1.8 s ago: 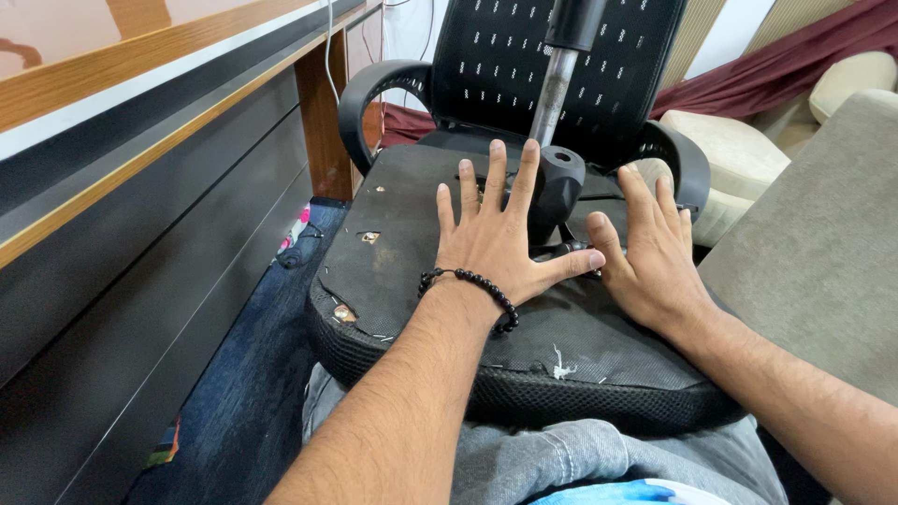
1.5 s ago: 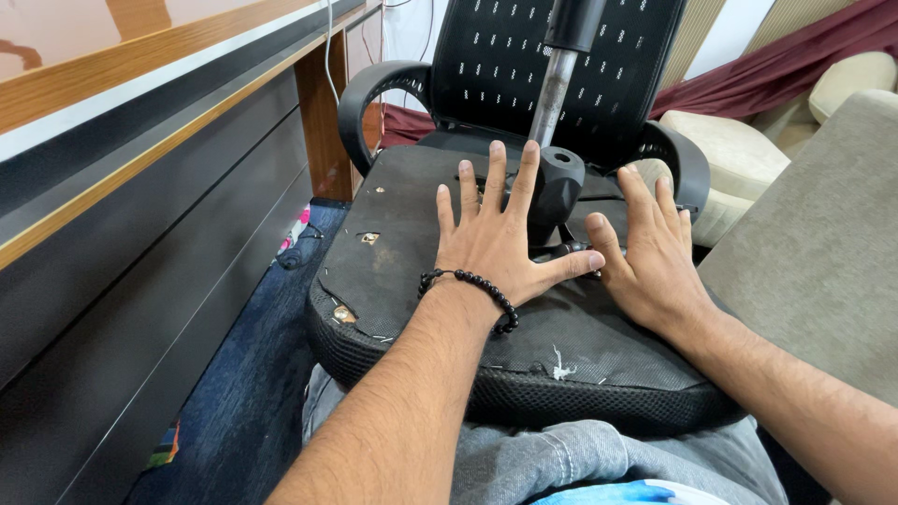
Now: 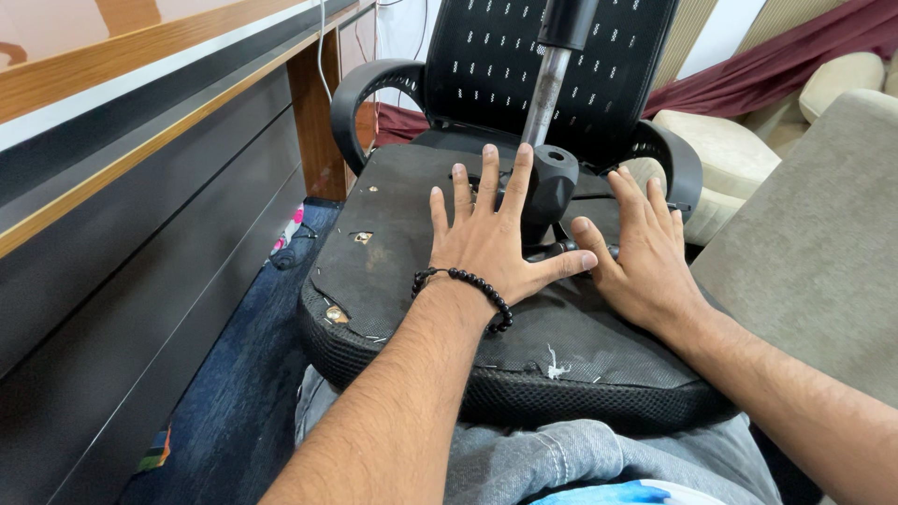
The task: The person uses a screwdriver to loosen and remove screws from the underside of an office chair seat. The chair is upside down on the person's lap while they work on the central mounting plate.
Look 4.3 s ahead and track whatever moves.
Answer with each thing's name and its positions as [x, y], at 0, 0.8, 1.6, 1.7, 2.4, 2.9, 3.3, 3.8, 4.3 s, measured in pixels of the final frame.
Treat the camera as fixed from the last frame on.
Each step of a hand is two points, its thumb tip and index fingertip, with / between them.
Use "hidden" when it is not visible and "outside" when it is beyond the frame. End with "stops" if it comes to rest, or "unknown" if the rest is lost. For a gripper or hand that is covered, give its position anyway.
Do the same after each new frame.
red and black screwdriver: [567, 248] [567, 248] [577, 254] [585, 256] [716, 184] [711, 216] [697, 208] [653, 172] [643, 166]
left hand: [595, 270]/[525, 150] [596, 271]/[525, 149] [589, 277]/[508, 227] [570, 237]/[500, 235] [559, 275]/[521, 255] [597, 272]/[594, 262] [599, 281]/[606, 239] [613, 255]/[606, 246] [601, 250]/[595, 248]
right hand: [580, 229]/[618, 177] [579, 232]/[616, 181] [579, 274]/[591, 243] [585, 271]/[597, 242] [761, 157]/[763, 159] [760, 193]/[761, 185] [733, 189]/[732, 179] [701, 138]/[665, 142] [721, 100]/[650, 194]

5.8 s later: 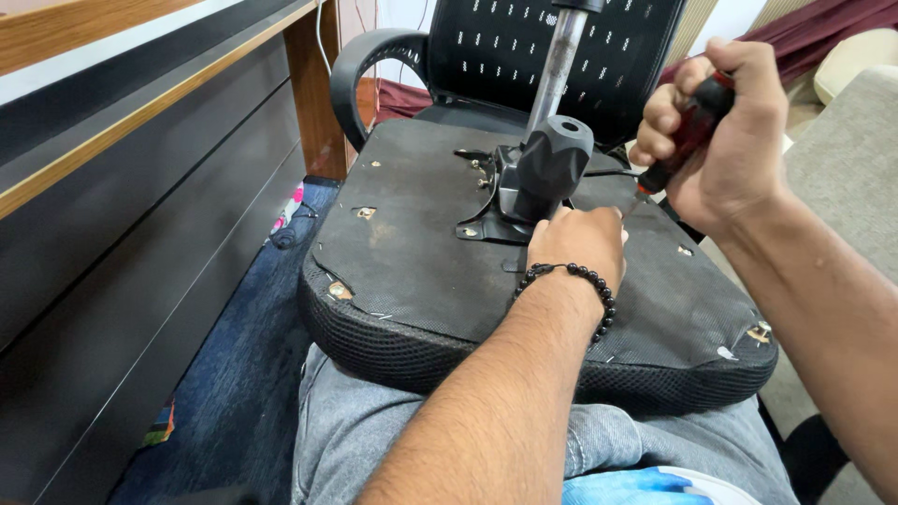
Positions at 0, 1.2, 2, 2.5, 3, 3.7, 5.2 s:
red and black screwdriver: [673, 151] [688, 151] [665, 157] [687, 159] [672, 151] [667, 147] [694, 145]
right hand: [721, 50]/[704, 99] [770, 53]/[712, 128] [712, 59]/[672, 104] [750, 82]/[711, 104] [759, 59]/[676, 105] [763, 69]/[664, 116] [794, 59]/[702, 151]

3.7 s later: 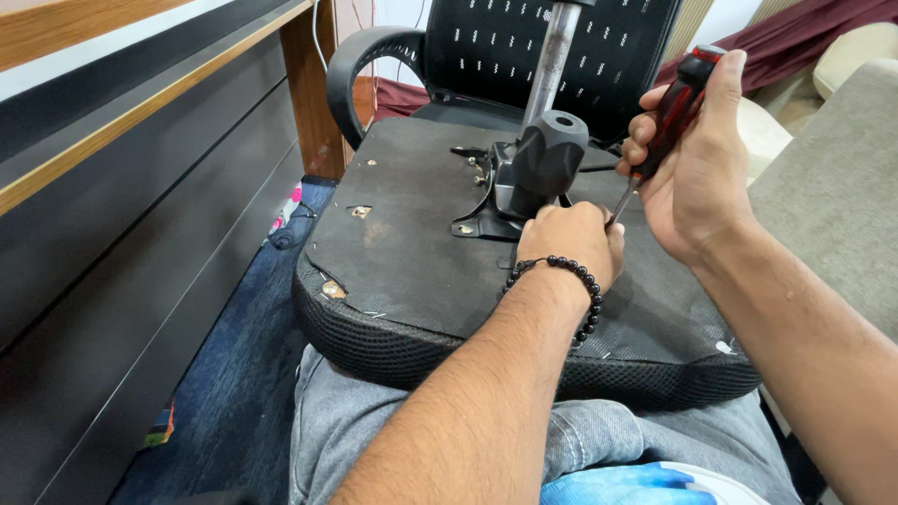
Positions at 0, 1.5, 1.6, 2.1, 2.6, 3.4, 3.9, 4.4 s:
red and black screwdriver: [659, 142] [686, 140] [685, 140] [693, 141] [687, 144] [654, 142] [669, 141] [677, 139]
right hand: [754, 61]/[657, 111] [786, 52]/[695, 146] [785, 52]/[694, 146] [791, 58]/[707, 142] [779, 60]/[697, 143] [711, 34]/[661, 144] [720, 41]/[689, 152] [716, 52]/[699, 153]

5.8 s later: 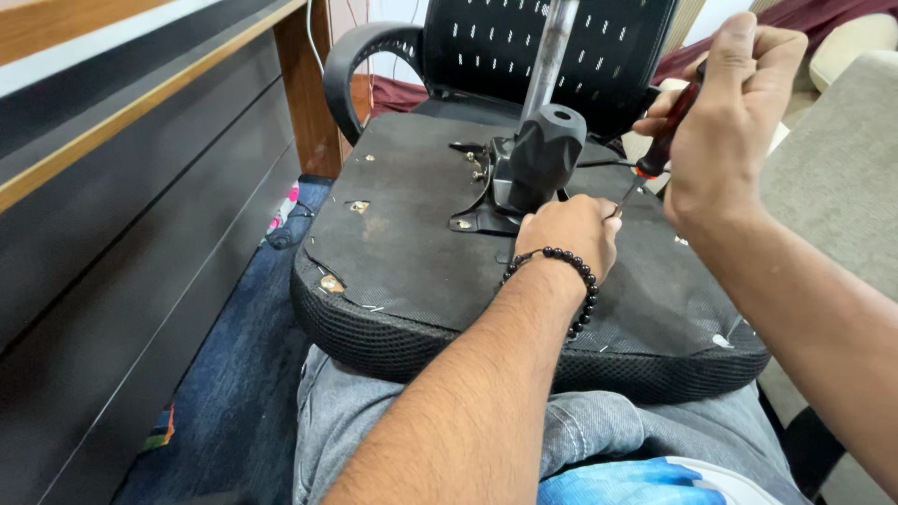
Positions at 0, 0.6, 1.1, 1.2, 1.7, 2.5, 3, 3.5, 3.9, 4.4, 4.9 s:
red and black screwdriver: [669, 133] [659, 130] [676, 135] [688, 142] [685, 140] [670, 123] [685, 135] [640, 133] [673, 142] [665, 142] [657, 148]
right hand: [744, 20]/[730, 47] [728, 28]/[673, 66] [753, 36]/[712, 94] [760, 41]/[727, 106] [773, 28]/[726, 113] [754, 25]/[680, 90] [675, 81]/[706, 85] [667, 80]/[667, 79] [684, 130]/[667, 114] [655, 176]/[633, 167] [638, 198]/[609, 181]

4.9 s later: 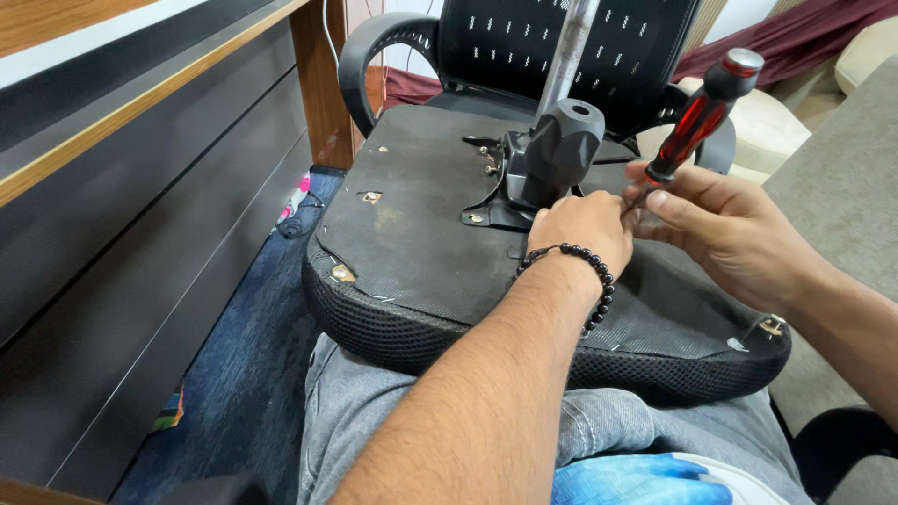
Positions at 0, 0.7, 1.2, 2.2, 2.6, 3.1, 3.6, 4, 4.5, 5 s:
red and black screwdriver: [681, 143] [685, 145] [678, 138] [688, 137] [686, 134] [679, 132] [681, 128] [683, 128] [659, 134] [663, 128]
left hand: [638, 212]/[616, 222] [648, 211]/[614, 228] [634, 217]/[617, 220] [624, 226]/[614, 221] [621, 225]/[610, 223] [620, 225]/[613, 219] [622, 225]/[614, 220] [624, 225]/[625, 209] stops
right hand: [659, 193]/[629, 176] [656, 199]/[629, 200] [650, 193]/[630, 193] [651, 190]/[634, 200] [653, 186]/[627, 197] [649, 187]/[626, 192] [647, 187]/[627, 191] [647, 188]/[628, 193] [635, 196]/[612, 198] [636, 196]/[626, 186]

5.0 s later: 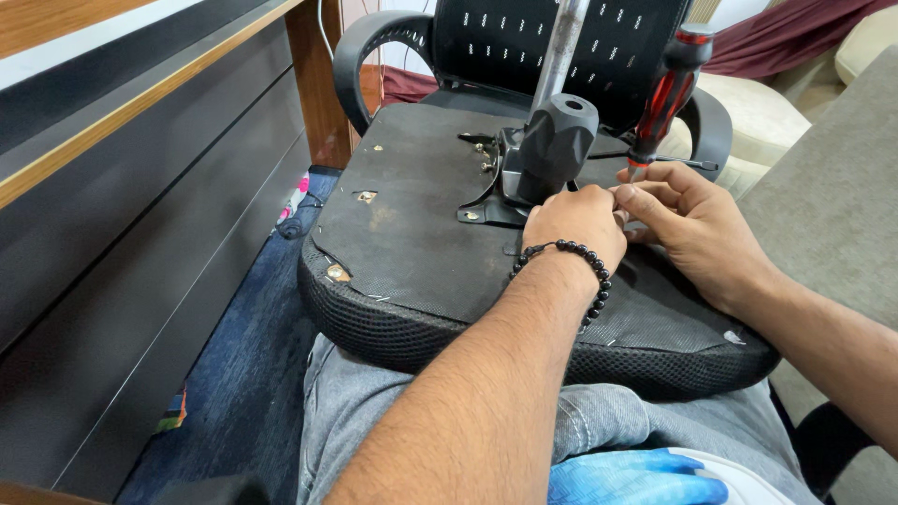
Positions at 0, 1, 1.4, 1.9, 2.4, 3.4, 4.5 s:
red and black screwdriver: [655, 123] [668, 133] [664, 134] [657, 129] [687, 122] [678, 125] [695, 122]
right hand: [629, 192]/[620, 182] [638, 189]/[620, 192] [638, 196]/[625, 186] [635, 190]/[615, 187] [640, 183]/[624, 186] [642, 186]/[635, 183] [653, 186]/[640, 195]

